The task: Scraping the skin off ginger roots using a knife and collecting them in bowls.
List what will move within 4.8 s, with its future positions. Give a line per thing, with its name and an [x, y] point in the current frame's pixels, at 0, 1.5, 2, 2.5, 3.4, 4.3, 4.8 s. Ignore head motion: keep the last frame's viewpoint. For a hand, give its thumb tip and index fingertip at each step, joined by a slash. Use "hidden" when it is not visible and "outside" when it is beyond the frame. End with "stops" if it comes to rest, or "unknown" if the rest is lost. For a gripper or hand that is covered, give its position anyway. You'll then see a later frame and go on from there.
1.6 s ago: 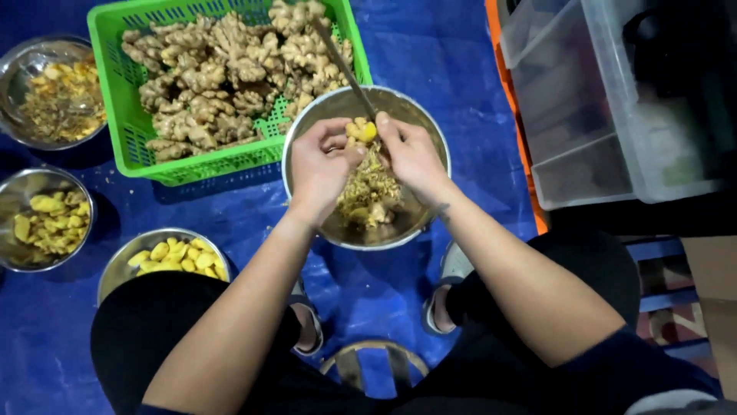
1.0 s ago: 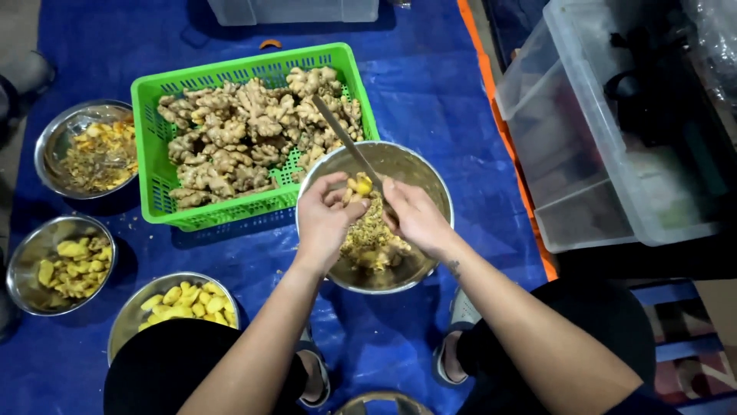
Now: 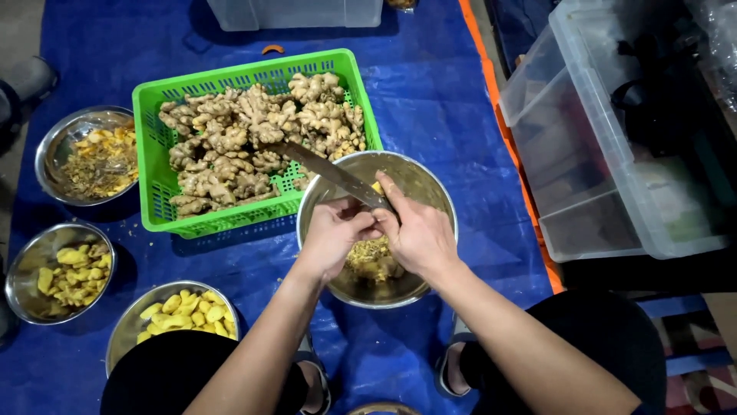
long rectangular-bladed knife: [349, 182] [358, 161] [386, 146] [350, 172] [356, 157] [358, 173] [383, 167]
small knobby piece of ginger: [375, 190] [374, 194] [355, 184] [366, 190] [370, 193] [363, 205] [371, 203]
left hand: [377, 214]/[379, 203] [375, 202]/[377, 195] [337, 193]/[359, 184] [377, 213]/[358, 179] [389, 209]/[385, 188] [374, 219]/[369, 197] [377, 220]/[369, 197]
right hand: [380, 210]/[380, 176] [382, 192]/[378, 171] [402, 174]/[391, 172] [383, 198]/[376, 168] [386, 190]/[373, 174] [377, 203]/[372, 201] [392, 189]/[391, 222]

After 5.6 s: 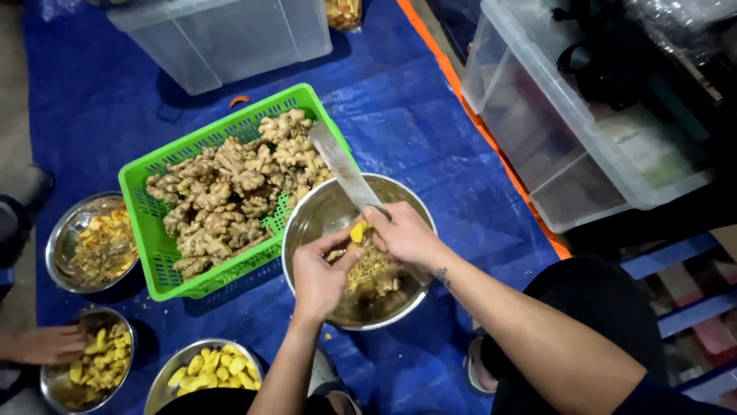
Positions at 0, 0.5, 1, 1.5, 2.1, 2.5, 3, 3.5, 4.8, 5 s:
long rectangular-bladed knife: [354, 184] [348, 187] [339, 198] [338, 201] [349, 178] [351, 174] [331, 191] [317, 204] [344, 188] [348, 189]
small knobby piece of ginger: [358, 232] [361, 240] [359, 241] [354, 241] [353, 230] [347, 230] [335, 233] [337, 232] [338, 229] [344, 230]
left hand: [364, 252]/[351, 228] [363, 257]/[350, 235] [358, 253]/[346, 240] [354, 250]/[335, 228] [354, 241]/[332, 223] [348, 240]/[321, 213] [344, 239]/[328, 216] [348, 237]/[329, 218] [340, 240]/[330, 223] [347, 240]/[336, 222]
right hand: [366, 207]/[375, 241] [367, 212]/[361, 233] [360, 221]/[385, 258] [362, 223]/[386, 257] [362, 210]/[381, 246] [371, 204]/[369, 227] [357, 211]/[379, 239] [346, 224]/[341, 208] [359, 216]/[359, 243] [358, 210]/[362, 242]

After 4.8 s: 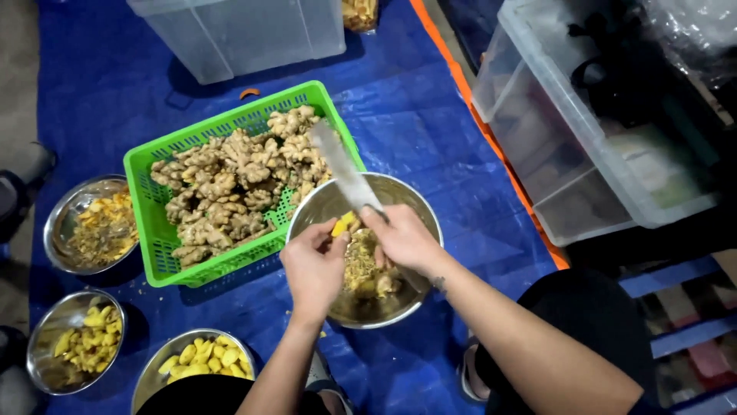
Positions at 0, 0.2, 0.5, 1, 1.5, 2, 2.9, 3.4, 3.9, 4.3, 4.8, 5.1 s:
long rectangular-bladed knife: [352, 184] [356, 185] [372, 183] [346, 194] [356, 189] [378, 188] [348, 212] [364, 199] [345, 205] [339, 201] [352, 187] [349, 187]
small knobby piece of ginger: [343, 225] [349, 226] [349, 220] [346, 224] [349, 223] [361, 224] [348, 248] [347, 241] [336, 236] [335, 233] [336, 223] [336, 224]
left hand: [345, 236]/[336, 218] [352, 236]/[342, 217] [348, 231]/[340, 216] [353, 231]/[342, 219] [356, 235]/[341, 221] [365, 235]/[350, 220] [358, 267]/[344, 231] [358, 257]/[341, 221] [346, 245]/[327, 223] [346, 242]/[324, 222] stops
right hand: [366, 213]/[364, 240] [365, 207]/[367, 239] [370, 202]/[365, 224] [357, 216]/[365, 245] [362, 207]/[357, 231] [371, 200]/[357, 211] [369, 238]/[378, 261] [368, 221]/[365, 247] [358, 228]/[357, 251] [355, 226]/[343, 236] [368, 212]/[355, 228] [364, 214]/[355, 235]

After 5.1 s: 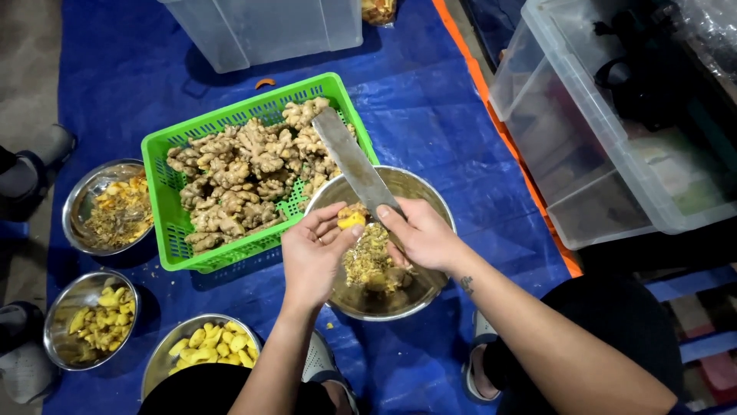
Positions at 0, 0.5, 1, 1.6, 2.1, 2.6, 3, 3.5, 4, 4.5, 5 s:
long rectangular-bladed knife: [366, 180] [370, 176] [361, 184] [356, 192] [363, 178] [366, 173] [349, 183] [371, 190] [370, 187] [366, 193] [378, 190]
small knobby piece of ginger: [351, 217] [354, 218] [356, 228] [362, 234] [374, 230] [344, 202] [349, 219] [351, 224] [354, 226] [362, 237] [355, 235]
left hand: [363, 229]/[342, 204] [365, 231]/[345, 201] [369, 240]/[350, 211] [377, 246]/[358, 218] [375, 239]/[369, 220] [351, 221]/[330, 191] [362, 228]/[342, 207] [353, 232]/[341, 213] [358, 237]/[346, 217] [367, 247]/[356, 227] [356, 244]/[344, 226]
right hand: [380, 208]/[370, 228] [384, 204]/[376, 229] [375, 212]/[381, 231] [364, 238]/[368, 231] [373, 226]/[383, 238] [375, 222]/[374, 198] [369, 208]/[367, 233] [373, 212]/[384, 249] [377, 211]/[377, 242] [376, 218]/[387, 246] [380, 209]/[376, 232]

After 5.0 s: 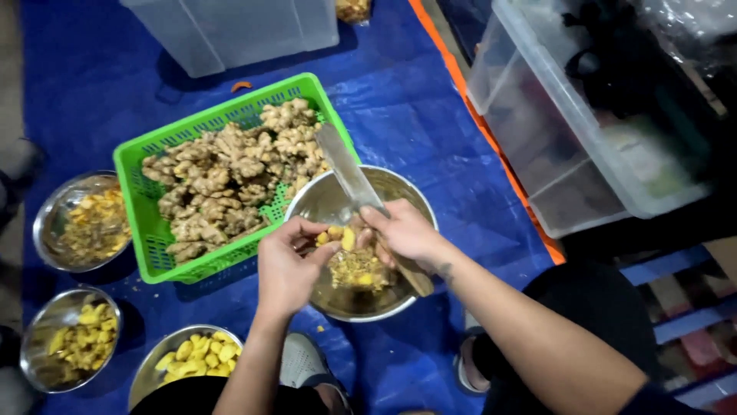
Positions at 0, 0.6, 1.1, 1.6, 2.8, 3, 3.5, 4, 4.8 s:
long rectangular-bladed knife: [358, 191] [329, 198] [344, 196] [355, 186] [320, 218] [319, 216] [328, 211] [342, 193] [330, 212]
small knobby piece of ginger: [337, 237] [321, 227] [331, 226] [343, 239] [337, 246] [338, 244] [342, 243] [343, 236] [345, 250]
left hand: [339, 246]/[326, 229] [330, 230]/[311, 227] [339, 230]/[319, 224] [327, 230]/[319, 213] [352, 254]/[342, 255] [351, 257]/[343, 256] [350, 258]/[345, 245] [348, 253]/[333, 224] [349, 257]/[348, 238]
right hand: [361, 210]/[358, 233] [343, 226]/[351, 254] [352, 220]/[344, 232] [364, 211]/[360, 211] [350, 236]/[348, 231] [349, 237]/[356, 239] [347, 233]/[365, 247] [361, 218]/[370, 240] [355, 231]/[345, 229]

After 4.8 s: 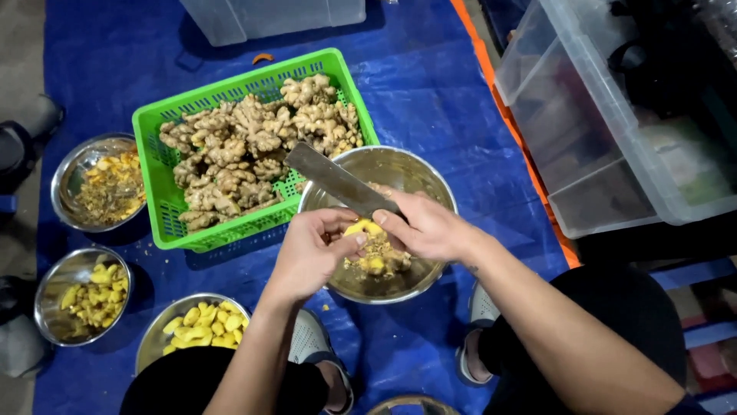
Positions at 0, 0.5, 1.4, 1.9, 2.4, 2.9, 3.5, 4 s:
long rectangular-bladed knife: [351, 190] [360, 194] [362, 172] [359, 193] [399, 147] [371, 165] [357, 202] [398, 149]
small knobby piece of ginger: [363, 231] [368, 247] [367, 218] [374, 246] [355, 198] [368, 211] [374, 241] [366, 212]
left hand: [367, 238]/[366, 218] [374, 244]/[380, 221] [374, 229]/[365, 201] [377, 247]/[381, 223] [364, 221]/[348, 187] [377, 235]/[358, 196] [390, 253]/[371, 222] [373, 239]/[361, 190]
right hand: [376, 212]/[365, 209] [369, 232]/[397, 263] [383, 194]/[396, 226] [379, 220]/[398, 261] [389, 195]/[393, 201] [390, 181]/[395, 223] [375, 220]/[406, 240] [391, 206]/[407, 211]

